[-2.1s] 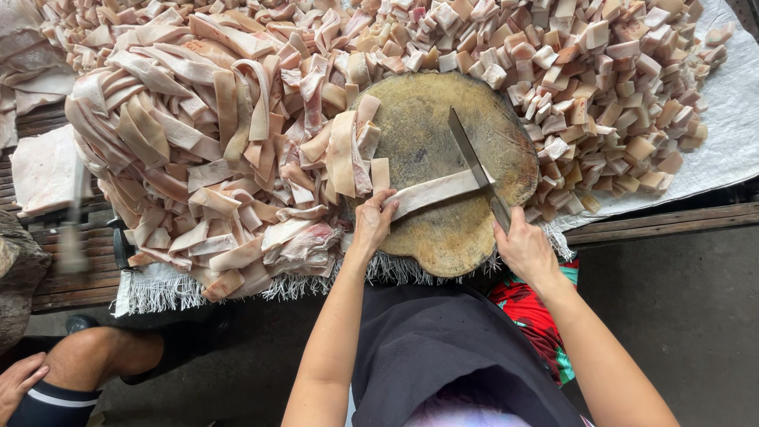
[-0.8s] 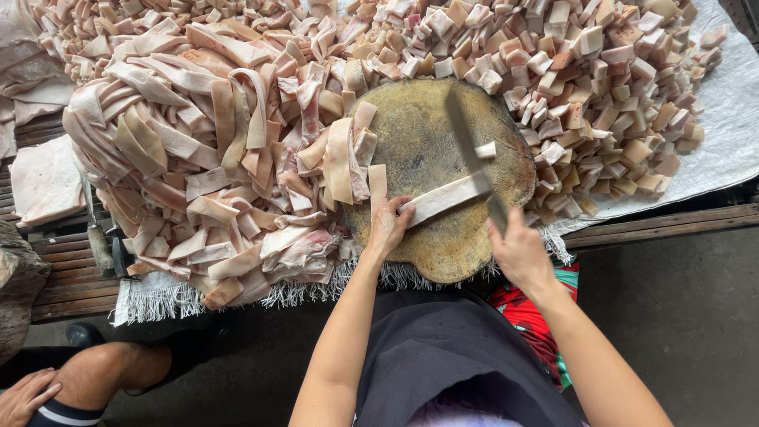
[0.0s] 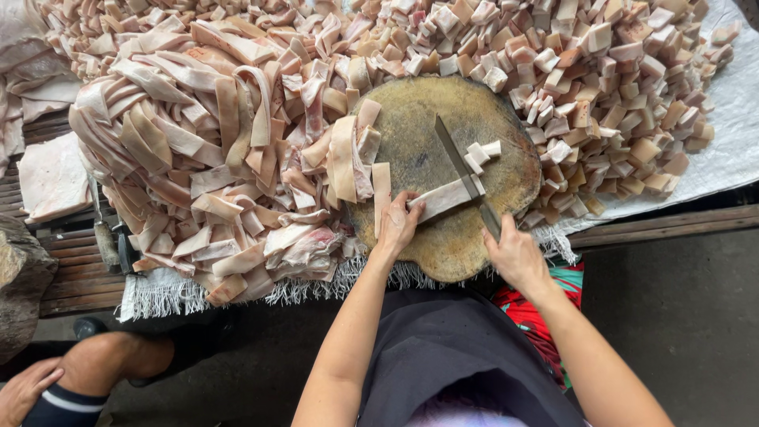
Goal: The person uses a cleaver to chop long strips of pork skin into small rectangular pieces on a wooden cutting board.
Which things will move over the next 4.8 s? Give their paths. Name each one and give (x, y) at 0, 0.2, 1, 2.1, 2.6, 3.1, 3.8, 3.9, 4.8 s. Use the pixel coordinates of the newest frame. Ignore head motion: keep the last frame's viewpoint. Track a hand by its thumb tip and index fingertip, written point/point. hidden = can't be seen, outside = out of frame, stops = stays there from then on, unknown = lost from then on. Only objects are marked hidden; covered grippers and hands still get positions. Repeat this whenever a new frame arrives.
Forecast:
metal cleaver: (463, 170) (488, 144) (491, 115) (448, 176) (473, 172) (446, 174) (529, 141) (506, 138) (490, 173)
short tan pork skin strip: (382, 193) (382, 193) (382, 193) (382, 193) (382, 193) (382, 193) (379, 199) (374, 204) (438, 197)
left hand: (421, 201)/(416, 194) (421, 198)/(416, 193) (430, 192)/(427, 190) (429, 192)/(426, 190) (444, 201)/(438, 182) (446, 208)/(435, 178) (388, 206)/(373, 194) (389, 214)/(366, 203) (413, 194)/(419, 192)
right hand: (485, 226)/(500, 225) (506, 209)/(516, 211) (506, 205)/(516, 212) (474, 236)/(490, 233) (492, 233)/(503, 232) (465, 230)/(481, 232) (525, 205)/(528, 213) (514, 214)/(524, 219) (506, 240)/(521, 236)

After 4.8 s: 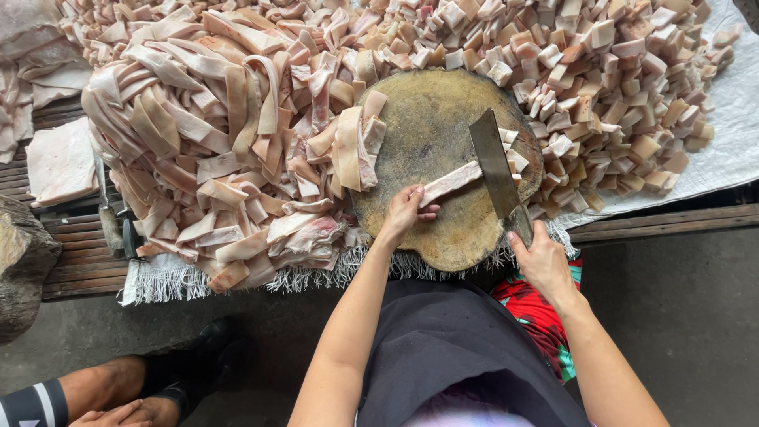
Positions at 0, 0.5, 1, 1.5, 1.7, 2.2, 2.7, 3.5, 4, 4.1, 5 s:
metal cleaver: (497, 168) (492, 119) (484, 136) (462, 158) (477, 127) (457, 158) (441, 168) (498, 146) (481, 170) (484, 167) (478, 141)
short tan pork skin strip: (448, 184) (435, 189) (433, 190) (436, 188) (440, 185) (438, 188) (448, 183) hidden hidden hidden hidden
pinkish pork skin strip: (370, 153) (370, 153) (370, 153) (370, 153) (370, 153) (370, 153) (370, 153) (370, 153) (374, 152) (371, 146) (435, 186)
left hand: (418, 188)/(424, 186) (407, 198)/(403, 195) (412, 196)/(409, 193) (421, 191)/(419, 189) (426, 187)/(424, 185) (430, 186)/(428, 184) (438, 184)/(433, 181) (404, 150)/(398, 124) (387, 160)/(382, 154) (386, 153)/(378, 147) (408, 191)/(403, 187)
right hand: (510, 235)/(526, 232) (502, 219)/(517, 211) (498, 208)/(509, 208) (483, 218)/(496, 222) (492, 205)/(504, 205) (479, 217)/(490, 221) (463, 223)/(480, 220) (515, 225)/(523, 227) (504, 229)/(518, 227) (505, 228)/(521, 221) (501, 217)/(513, 210)

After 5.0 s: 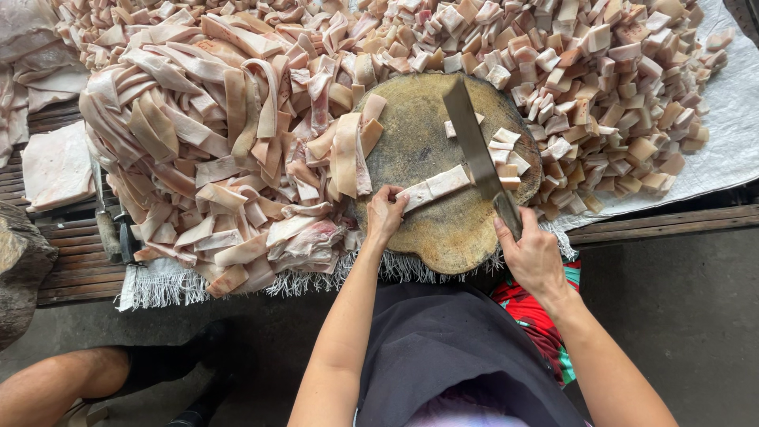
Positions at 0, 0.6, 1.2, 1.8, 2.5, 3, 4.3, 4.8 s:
metal cleaver: (474, 145) (460, 150) (455, 165) (449, 169) (434, 175) (530, 152) (529, 91) (498, 99)
pinkish pork skin strip: (432, 190) (425, 189) (427, 190) (427, 190) (438, 189) (426, 160) hidden hidden
handful of chopped pork skin pieces: (500, 154) (500, 154) (500, 154) (500, 154) (500, 154) (500, 154) outside hidden
left hand: (405, 194)/(401, 191) (406, 193)/(400, 189) (412, 190)/(406, 186) (417, 189)/(413, 186) (426, 192)/(420, 184) (433, 167)/(424, 160) (461, 31)/outside (438, 71)/(458, 65)
right hand: (498, 221)/(510, 213) (487, 217)/(497, 215) (481, 222)/(492, 225) (475, 232)/(486, 233) (462, 234)/(477, 231) (534, 231)/(549, 226) (530, 157)/(541, 158) (528, 165)/(534, 148)

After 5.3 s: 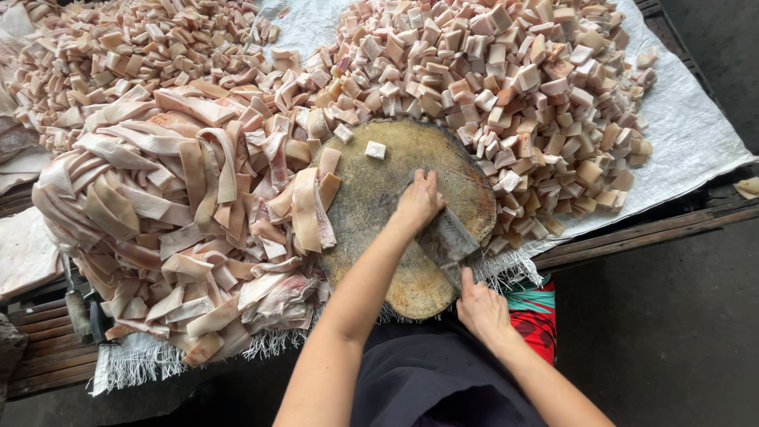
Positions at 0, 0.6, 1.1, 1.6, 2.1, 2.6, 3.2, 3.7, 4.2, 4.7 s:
metal cleaver: (444, 235) (433, 223) (429, 224) (468, 186) (454, 214) (479, 205) (452, 193) (424, 185) (413, 132) (435, 189)
long tan and white pork skin strip: (328, 191) (328, 191) (328, 191) (328, 191) (323, 207) (424, 197) (399, 210) (399, 209) (390, 211) (388, 219)
small white pork skin piece: (375, 149) (375, 149) (356, 67) hidden hidden hidden hidden hidden hidden hidden
left hand: (443, 201)/(434, 175) (389, 151)/(337, 110) (368, 82)/(339, 53) (321, 181)/(317, 173) (324, 201)/(325, 198) (369, 186)/(382, 199) (364, 224)/(361, 218) (361, 225)/(361, 218) stops
right hand: (462, 297)/(470, 275) (462, 299)/(471, 273) (460, 298)/(469, 273) (481, 277)/(477, 256) (463, 293)/(465, 267) (494, 275)/(492, 253) (470, 252)/(482, 242) (448, 239)/(462, 234) (439, 219)/(453, 208) (457, 243)/(469, 236)

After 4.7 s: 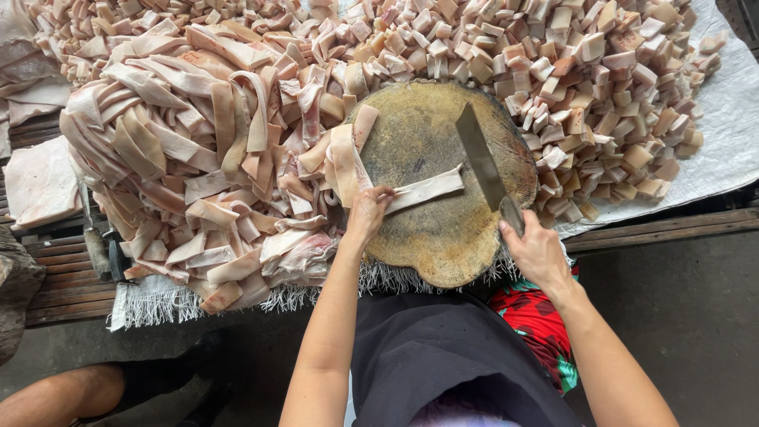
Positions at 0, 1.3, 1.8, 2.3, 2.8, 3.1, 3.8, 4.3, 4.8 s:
metal cleaver: (484, 163) (470, 168) (474, 173) (441, 166) (468, 127) (466, 170) (451, 175) (483, 168) (440, 157)
long tan and white pork skin strip: (425, 191) (433, 181) (425, 192) (414, 195) (445, 191) (428, 196) (414, 201) (434, 190) (441, 189)
left hand: (392, 194)/(396, 192) (437, 209)/(419, 201) (394, 209)/(395, 203) (382, 202)/(382, 199) (414, 198)/(413, 194) (408, 199)/(405, 194) (405, 199)/(404, 198) (423, 191)/(418, 187) (420, 193)/(419, 190)
right hand: (502, 222)/(514, 216) (491, 230)/(505, 222) (496, 237)/(509, 229) (466, 223)/(478, 219) (483, 215)/(496, 210) (490, 228)/(502, 225) (477, 234)/(491, 228) (494, 232)/(506, 233) (466, 227)/(479, 222)

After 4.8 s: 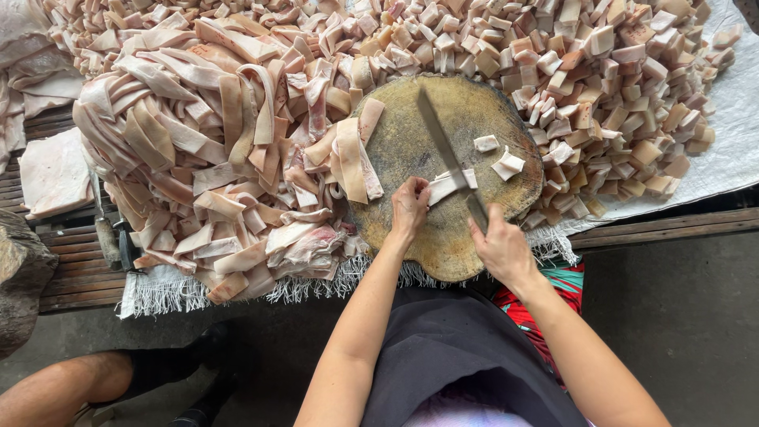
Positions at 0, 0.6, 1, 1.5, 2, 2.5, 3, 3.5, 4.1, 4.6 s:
metal cleaver: (447, 152) (442, 140) (448, 163) (447, 184) (492, 171) (492, 169) (465, 117) (480, 126) (469, 146) (453, 168)
long tan and white pork skin strip: (448, 185) (442, 188) (438, 205) hidden hidden hidden hidden hidden hidden hidden
wide cream pork skin strip: (350, 159) (350, 159) (350, 159) (345, 143) (333, 144) (432, 189) (428, 190) (425, 193) stops
left hand: (427, 189)/(426, 186) (417, 185)/(420, 180) (437, 204)/(430, 198) (371, 161)/(339, 144) (342, 147)/(344, 148) (408, 204)/(406, 197) (392, 201)/(389, 195) (396, 201)/(395, 195) (405, 202)/(402, 197) (411, 201)/(407, 197)
right hand: (471, 223)/(485, 218) (468, 225)/(479, 225) (472, 224)/(479, 227) (479, 249)/(489, 246) (503, 233)/(516, 236) (502, 232)/(516, 237) (485, 213)/(498, 211) (499, 206)/(510, 208) (490, 216)/(501, 219) (478, 227)/(492, 229)

